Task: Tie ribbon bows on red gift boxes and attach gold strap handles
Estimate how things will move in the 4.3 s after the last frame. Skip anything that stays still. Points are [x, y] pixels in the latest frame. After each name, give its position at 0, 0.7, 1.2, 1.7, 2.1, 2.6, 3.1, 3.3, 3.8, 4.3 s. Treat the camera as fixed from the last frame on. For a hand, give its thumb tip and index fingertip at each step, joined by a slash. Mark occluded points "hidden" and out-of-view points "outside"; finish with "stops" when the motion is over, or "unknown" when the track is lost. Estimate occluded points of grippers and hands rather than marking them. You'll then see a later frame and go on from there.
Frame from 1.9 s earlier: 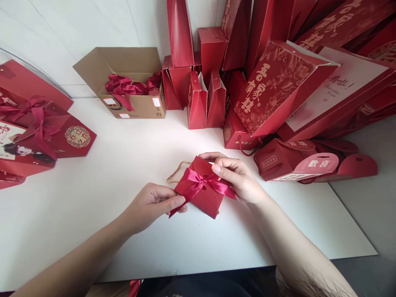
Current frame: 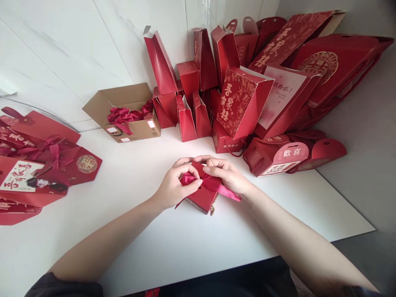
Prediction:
left hand: [200, 180]/[198, 182] [200, 180]/[197, 180] [200, 180]/[197, 181] [200, 180]/[198, 181] [193, 180]/[195, 169] [187, 180]/[189, 174] [189, 175]/[185, 185] [192, 173]/[184, 183] [193, 169]/[187, 182] [195, 169]/[184, 182]
right hand: [205, 167]/[217, 177] [205, 167]/[209, 179] [205, 167]/[212, 179] [208, 162]/[212, 175] [216, 154]/[219, 161] [220, 189]/[241, 194] [220, 194]/[224, 200] [219, 190]/[223, 197] [210, 172]/[209, 166] [202, 181]/[201, 180]

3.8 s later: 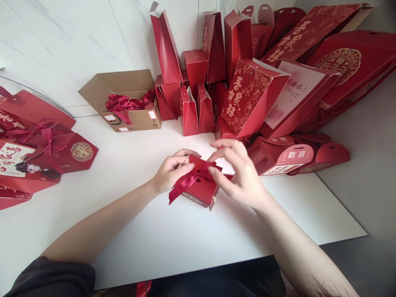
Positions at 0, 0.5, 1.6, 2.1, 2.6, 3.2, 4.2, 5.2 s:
left hand: [194, 164]/[187, 177] [196, 165]/[184, 177] [186, 158]/[180, 173] [187, 158]/[189, 171] [187, 157]/[191, 168] [186, 157]/[191, 167] [194, 167]/[173, 178] [190, 159]/[174, 172]
right hand: [212, 169]/[211, 163] [203, 177]/[202, 176] [218, 162]/[223, 185] [214, 168]/[225, 178] [213, 178]/[216, 187] [219, 183]/[224, 191] [211, 167]/[220, 181] [213, 160]/[221, 174]

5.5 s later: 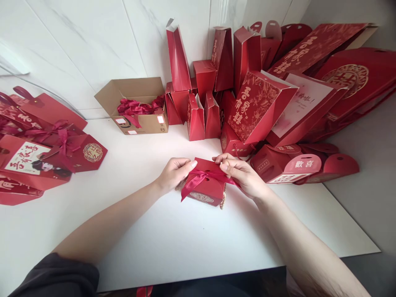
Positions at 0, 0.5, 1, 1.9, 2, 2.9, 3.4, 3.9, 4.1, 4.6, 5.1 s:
small red gift box with ribbon bow and gold handles: [206, 181] [206, 176] [203, 178] [203, 179] [203, 180] [203, 181] [204, 181] [211, 187] [209, 189] [207, 192] [208, 194]
left hand: [196, 162]/[183, 175] [195, 160]/[185, 173] [198, 164]/[184, 171] [193, 160]/[183, 171] [193, 160]/[183, 172] [194, 161]/[185, 172] [194, 160]/[185, 173] [197, 162]/[191, 182] [202, 169]/[190, 183] [205, 174]/[190, 182] [212, 190]/[198, 190]
right hand: [222, 165]/[229, 179] [229, 158]/[230, 173] [223, 180]/[228, 188] [222, 174]/[226, 188] [222, 174]/[226, 188] [222, 182]/[225, 194] [233, 167]/[238, 185] [226, 167]/[228, 178] [223, 174]/[229, 187] [221, 175]/[229, 190] [229, 175]/[230, 198]

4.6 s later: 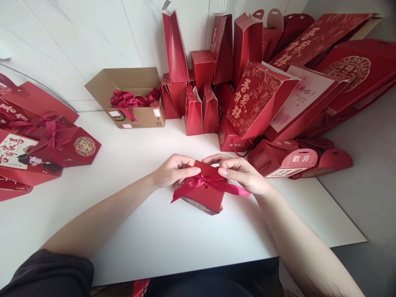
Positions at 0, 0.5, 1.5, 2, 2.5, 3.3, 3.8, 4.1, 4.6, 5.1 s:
small red gift box with ribbon bow and gold handles: [204, 186] [205, 189] [200, 190] [193, 170] [190, 170] [194, 176] [196, 178] [197, 176] [197, 176] [192, 181]
left hand: [201, 168]/[186, 177] [208, 185]/[195, 184] [200, 164]/[185, 176] [192, 152]/[173, 162] [194, 160]/[171, 160] [194, 155]/[175, 164] [194, 156]/[175, 165] [190, 158]/[178, 167] [192, 160]/[184, 170] [185, 169]/[191, 152]
right hand: [218, 169]/[226, 184] [227, 169]/[227, 192] [226, 158]/[213, 158] [198, 208]/[188, 195] [192, 213]/[176, 195] [227, 155]/[222, 155] [217, 165]/[216, 158] [223, 172]/[219, 166] [221, 155]/[215, 156] [228, 148]/[217, 148]

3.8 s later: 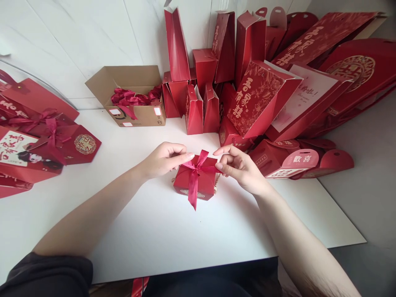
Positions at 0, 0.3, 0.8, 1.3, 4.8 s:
small red gift box with ribbon bow and gold handles: [196, 177] [198, 175] [198, 175] [193, 180] [186, 157]
left hand: [195, 155]/[176, 164] [191, 157]/[179, 165] [193, 159]/[185, 169] [185, 167]/[192, 150] unknown
right hand: [218, 164]/[217, 157] [223, 172]/[220, 165] [222, 154]/[216, 155] [229, 147]/[217, 147] [205, 164]/[204, 140]

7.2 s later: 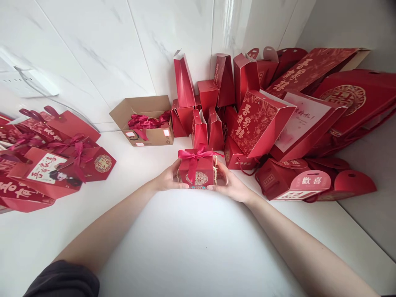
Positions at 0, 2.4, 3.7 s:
small red gift box with ribbon bow and gold handles: [197, 169] [71, 162] [70, 157]
left hand: [188, 187]/[194, 160] [103, 168]/[55, 163] [103, 162]/[71, 162]
right hand: [209, 188]/[208, 159] [208, 189]/[205, 175] [209, 190]/[204, 176]

